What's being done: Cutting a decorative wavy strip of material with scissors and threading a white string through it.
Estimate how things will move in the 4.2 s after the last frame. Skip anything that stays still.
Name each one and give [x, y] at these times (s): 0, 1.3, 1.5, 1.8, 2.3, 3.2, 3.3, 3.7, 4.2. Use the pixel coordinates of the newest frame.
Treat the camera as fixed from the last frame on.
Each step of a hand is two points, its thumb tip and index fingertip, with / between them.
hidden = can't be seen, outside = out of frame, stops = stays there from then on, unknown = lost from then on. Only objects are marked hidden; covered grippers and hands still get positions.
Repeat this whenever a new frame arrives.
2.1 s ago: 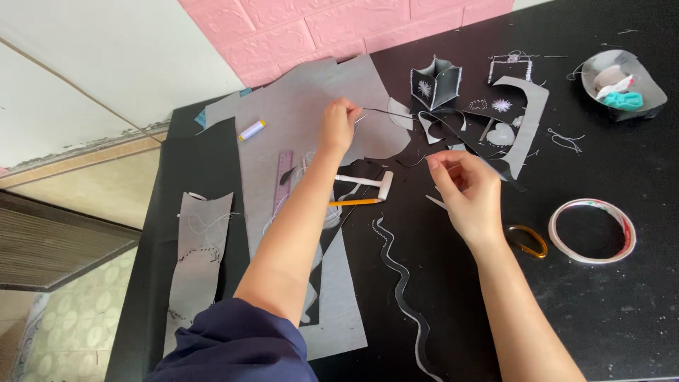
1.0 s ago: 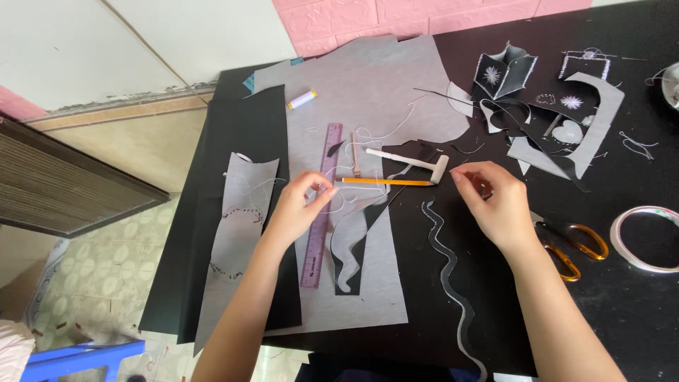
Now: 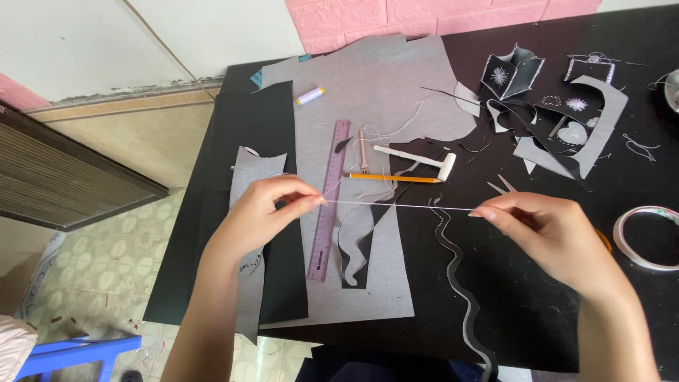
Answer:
long white thread: [355, 203] [351, 245] [327, 227] [320, 212] [308, 211] [312, 219] stops
left hand: [319, 202]/[322, 205] [318, 245]/[318, 244] [286, 219]/[288, 221] [271, 205]/[273, 213] [278, 215]/[282, 220] [426, 194]/[427, 182] [425, 200]/[429, 198] [415, 189]/[422, 190] [412, 189]/[420, 188]
right hand: [486, 217]/[476, 215] [483, 267]/[463, 275] [504, 282]/[490, 283] [522, 264]/[514, 261] [486, 221]/[486, 222] [436, 193]/[436, 188] [437, 191]/[436, 187] [451, 179]/[448, 177] [465, 171]/[460, 164]

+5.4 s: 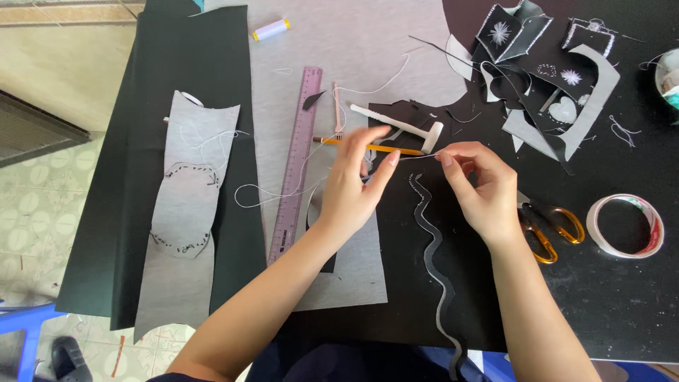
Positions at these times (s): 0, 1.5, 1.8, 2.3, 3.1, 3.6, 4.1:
left hand: [394, 154]/[389, 132] [411, 176]/[415, 171] [413, 176]/[417, 169] [409, 175]/[413, 167] [412, 178]/[416, 170] [410, 177]/[414, 169] [408, 175]/[410, 169]
right hand: [443, 156]/[440, 154] [432, 159]/[435, 160] [432, 157]/[434, 161] [420, 162]/[422, 165] [431, 154]/[432, 158] [423, 159]/[424, 163] [414, 167]/[415, 168]

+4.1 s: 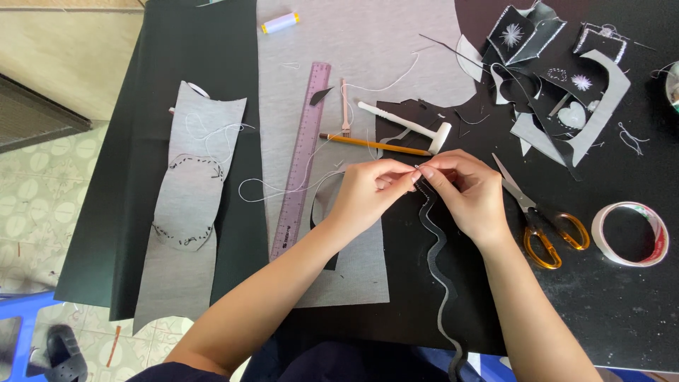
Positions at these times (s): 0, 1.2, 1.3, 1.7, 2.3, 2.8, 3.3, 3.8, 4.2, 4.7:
left hand: [416, 176]/[418, 169] [412, 173]/[416, 172] [411, 173]/[414, 173] [408, 169]/[412, 167] [410, 166]/[412, 157] stops
right hand: [422, 167]/[423, 169] [422, 171]/[422, 171] [423, 170]/[423, 171] [428, 165]/[430, 167] [438, 158]/[430, 159] [431, 163]/[431, 160] [427, 163]/[427, 163] stops

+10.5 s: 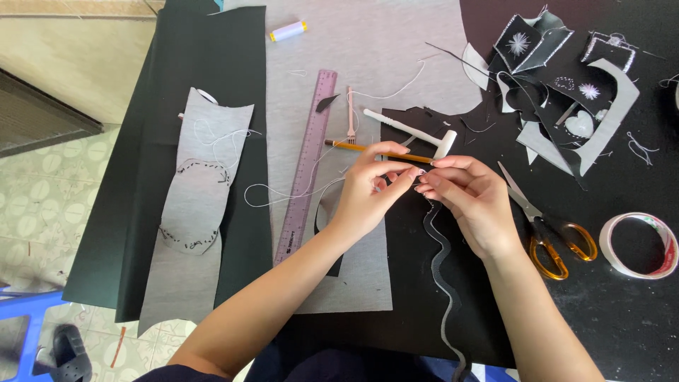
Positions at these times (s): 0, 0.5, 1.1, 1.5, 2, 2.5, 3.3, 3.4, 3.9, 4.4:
right hand: [430, 180]/[435, 164] [420, 183]/[426, 165] [429, 183]/[427, 155] [425, 181]/[424, 165] [428, 177]/[426, 165] [426, 182]/[428, 160] [419, 185]/[424, 158] stops

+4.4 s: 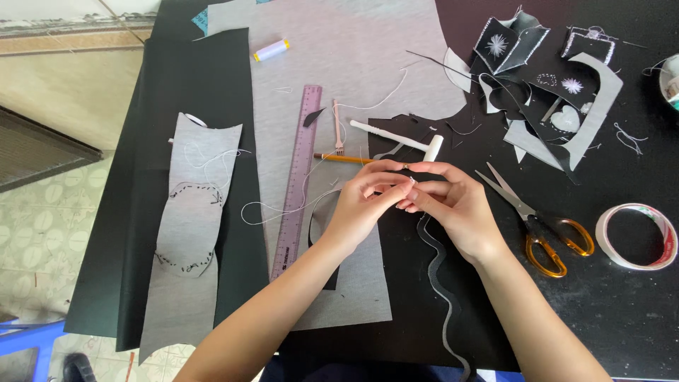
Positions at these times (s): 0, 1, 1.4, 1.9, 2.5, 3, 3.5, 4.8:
left hand: [409, 187]/[407, 178] [409, 185]/[409, 178] [411, 192]/[412, 189] [416, 202]/[416, 201] [415, 201]/[417, 196] [416, 198]/[416, 193] [409, 187]/[409, 183] [412, 189]/[412, 186]
right hand: [404, 193]/[408, 166] [413, 193]/[406, 169] [437, 176]/[425, 192] [428, 193]/[431, 218] [431, 193]/[430, 212] [437, 185]/[431, 206] [430, 181]/[420, 176] [423, 179]/[415, 176]

